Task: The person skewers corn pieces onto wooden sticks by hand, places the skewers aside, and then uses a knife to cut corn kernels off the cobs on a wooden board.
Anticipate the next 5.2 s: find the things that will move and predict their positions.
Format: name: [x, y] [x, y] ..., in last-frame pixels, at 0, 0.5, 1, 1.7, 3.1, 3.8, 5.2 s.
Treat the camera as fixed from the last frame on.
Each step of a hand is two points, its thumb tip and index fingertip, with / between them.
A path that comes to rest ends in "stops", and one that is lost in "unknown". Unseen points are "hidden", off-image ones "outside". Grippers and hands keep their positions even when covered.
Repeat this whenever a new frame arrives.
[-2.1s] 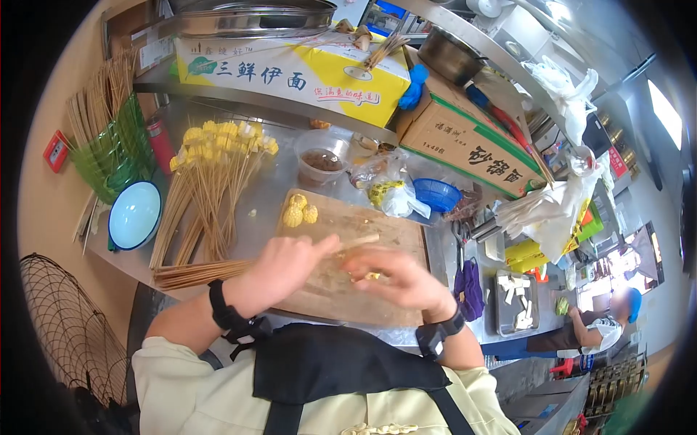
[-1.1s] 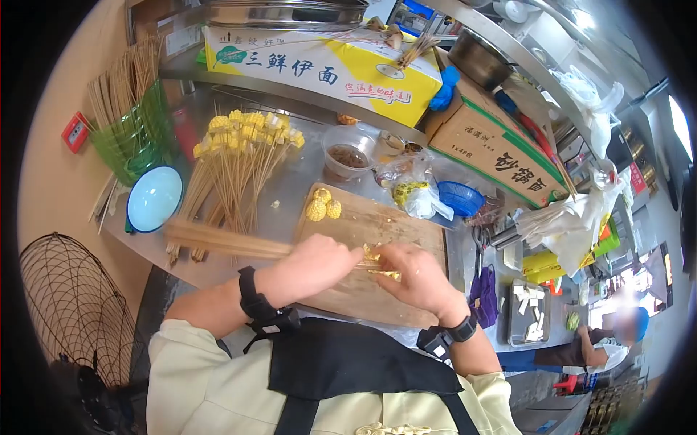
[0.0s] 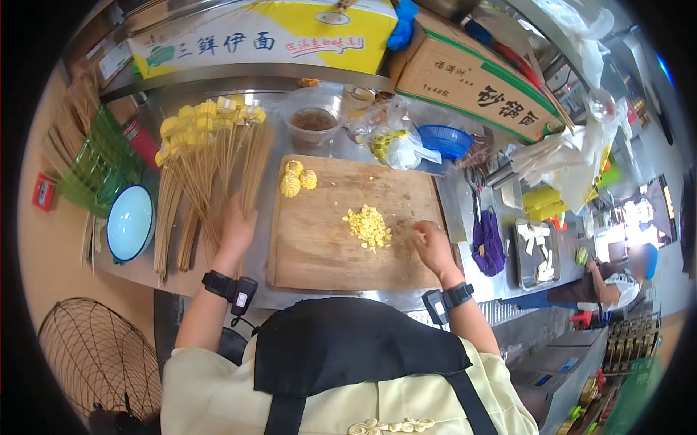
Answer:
bundle of bare wooden skewers: [251, 179] [257, 193] stops
steel cleaver: [452, 212] [452, 212] [452, 212] [452, 212] [447, 213] [388, 225] [354, 237]
short corn cob piece: [308, 179] [308, 179] [308, 179] [308, 179] [308, 179] [308, 179] [326, 239]
left hand: [249, 210]/[237, 194] [313, 208]/[318, 195] [320, 216]/[323, 214] [321, 223]/[326, 216] [318, 220]/[320, 214] [307, 211]/[311, 204] [328, 237]/[329, 227]
right hand: [414, 235]/[417, 227] [447, 256]/[453, 246] [439, 231]/[437, 225] [458, 302]/[456, 301] [453, 256]/[463, 241] [427, 261]/[423, 263] [397, 265]/[391, 253]

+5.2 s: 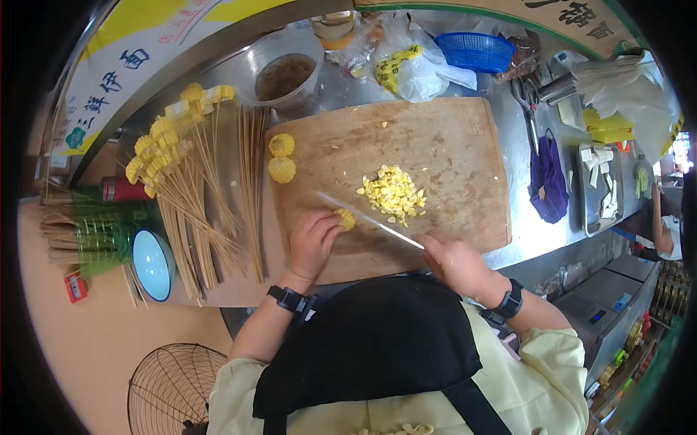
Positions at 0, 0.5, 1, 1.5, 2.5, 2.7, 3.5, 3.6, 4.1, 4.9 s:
steel cleaver: [372, 221] [351, 224] [343, 222] [334, 212] [348, 230] [345, 231] [323, 218] [328, 210] [355, 239] [339, 206]
right hand: [429, 259]/[420, 244] [420, 264]/[410, 246] [413, 264]/[403, 249] [400, 251]/[395, 240] [417, 268]/[410, 255] [414, 267]/[408, 254] [391, 253]/[385, 243] [397, 250]/[391, 238] [420, 278]/[409, 261] [396, 248]/[390, 236]

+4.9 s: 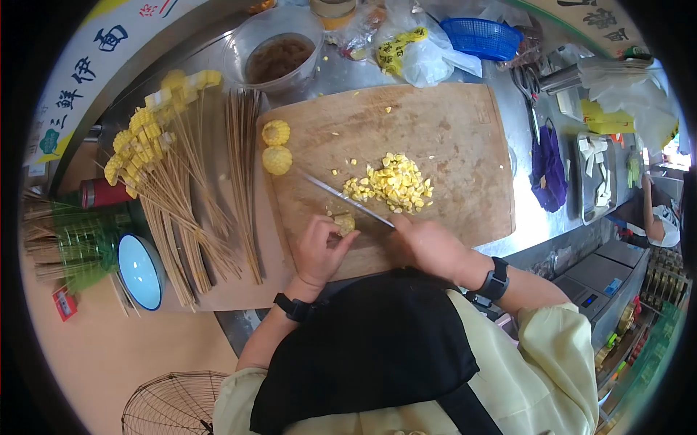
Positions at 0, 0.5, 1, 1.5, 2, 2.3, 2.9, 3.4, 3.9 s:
steel cleaver: [347, 200] [366, 236] [346, 222] [364, 225] [358, 238] [348, 225] [355, 211] [396, 191] [395, 192]
short corn cob piece: [344, 223] [347, 218] [347, 222] [346, 227] [346, 222] [342, 232] [262, 218] [278, 190] [334, 129]
left hand: [352, 235]/[337, 228] [344, 234]/[338, 223] [345, 233]/[340, 226] [348, 238]/[341, 227] [338, 238]/[334, 224] [346, 237]/[338, 232] [262, 221]/[251, 214] [273, 193]/[266, 182] [314, 150]/[301, 134]
right hand: [407, 243]/[401, 230] [436, 272]/[430, 261] [415, 257]/[408, 245] [431, 265]/[426, 253] [427, 275]/[425, 267] [413, 261]/[410, 250] [405, 255]/[411, 245] [431, 239]/[431, 230] [430, 239]/[434, 227]

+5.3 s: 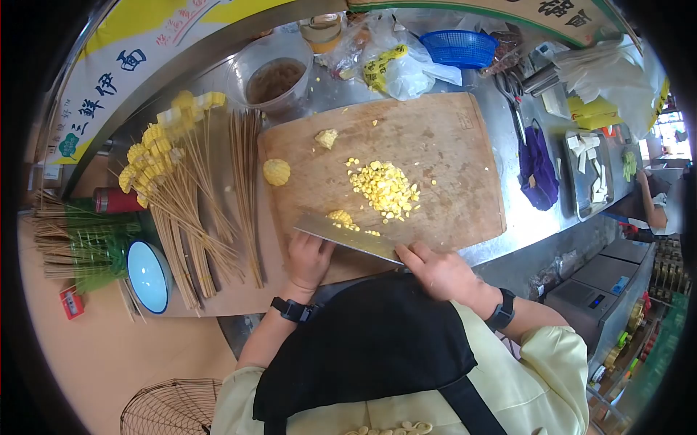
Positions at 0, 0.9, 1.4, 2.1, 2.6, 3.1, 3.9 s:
steel cleaver: [350, 237] [321, 222] [355, 222] [340, 236] [351, 218] [353, 245] [356, 218]
short corn cob piece: [339, 219] [338, 224] [338, 227] [340, 224] [341, 234] [343, 229] [339, 238]
left hand: [333, 238]/[327, 225] [333, 236]/[327, 224] [342, 239]/[329, 227] [337, 240]/[330, 229] [347, 244]/[336, 236] stops
right hand: [419, 268]/[402, 247] [384, 247]/[375, 233] [419, 262]/[406, 244] [404, 269]/[396, 255] [410, 259]/[402, 243] [418, 279]/[412, 269] [414, 261]/[407, 247]

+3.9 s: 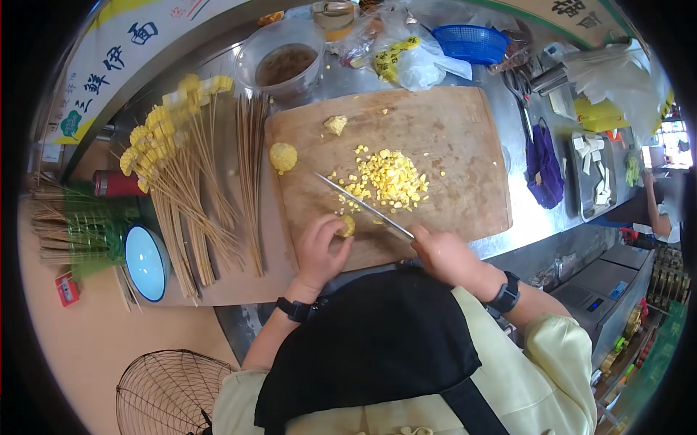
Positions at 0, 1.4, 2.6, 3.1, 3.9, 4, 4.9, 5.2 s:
steel cleaver: [365, 206] [363, 224] [368, 200] [389, 184] [384, 185] [384, 187] [360, 217] [343, 200]
short corn cob piece: [345, 226] [342, 226] [311, 197] [310, 169] [320, 151] stops
short corn cob piece: [283, 157] [283, 157] [283, 157] [283, 157] [329, 200] [345, 212] [350, 206] [349, 218]
left hand: [353, 234]/[341, 226] [350, 235]/[338, 227] [308, 209]/[300, 201] [309, 175]/[305, 166] [336, 211]/[324, 189] [353, 224]/[343, 204] stops
right hand: [422, 252]/[416, 237] [428, 263]/[421, 251] [412, 245]/[419, 245] [425, 230]/[428, 223] [424, 232]/[426, 218] [424, 235]/[427, 225] [427, 260]/[422, 246] [404, 239]/[399, 227]

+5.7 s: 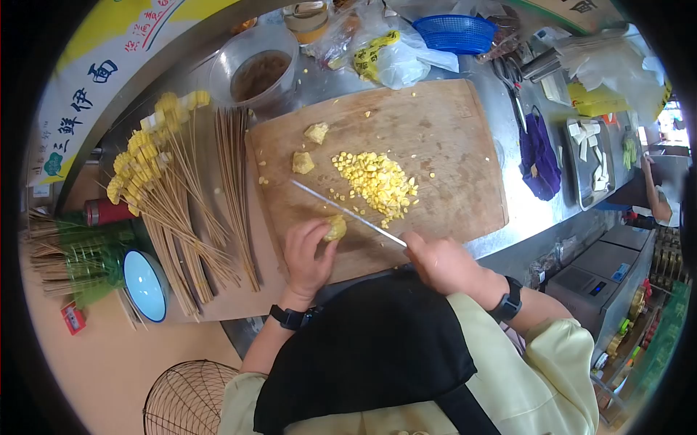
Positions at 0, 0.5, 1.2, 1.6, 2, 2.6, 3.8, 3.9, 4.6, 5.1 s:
steel cleaver: [348, 212] [342, 243] [328, 237] [335, 234] [326, 211] [342, 242] [345, 248] [342, 248] [333, 211] [337, 249]
left hand: [339, 242]/[325, 227] [333, 240]/[324, 227] [332, 242]/[325, 229] [331, 239]/[325, 227] [346, 240]/[326, 227] [334, 244]/[325, 234] [338, 245]/[327, 237] stops
right hand: [420, 260]/[413, 245] [416, 277]/[413, 269] [406, 269]/[401, 259] [409, 269]/[405, 259] [388, 238]/[385, 229] [418, 274]/[411, 266] [417, 280]/[410, 269] [417, 283]/[409, 271] [397, 258]/[389, 242] [410, 284]/[406, 274]

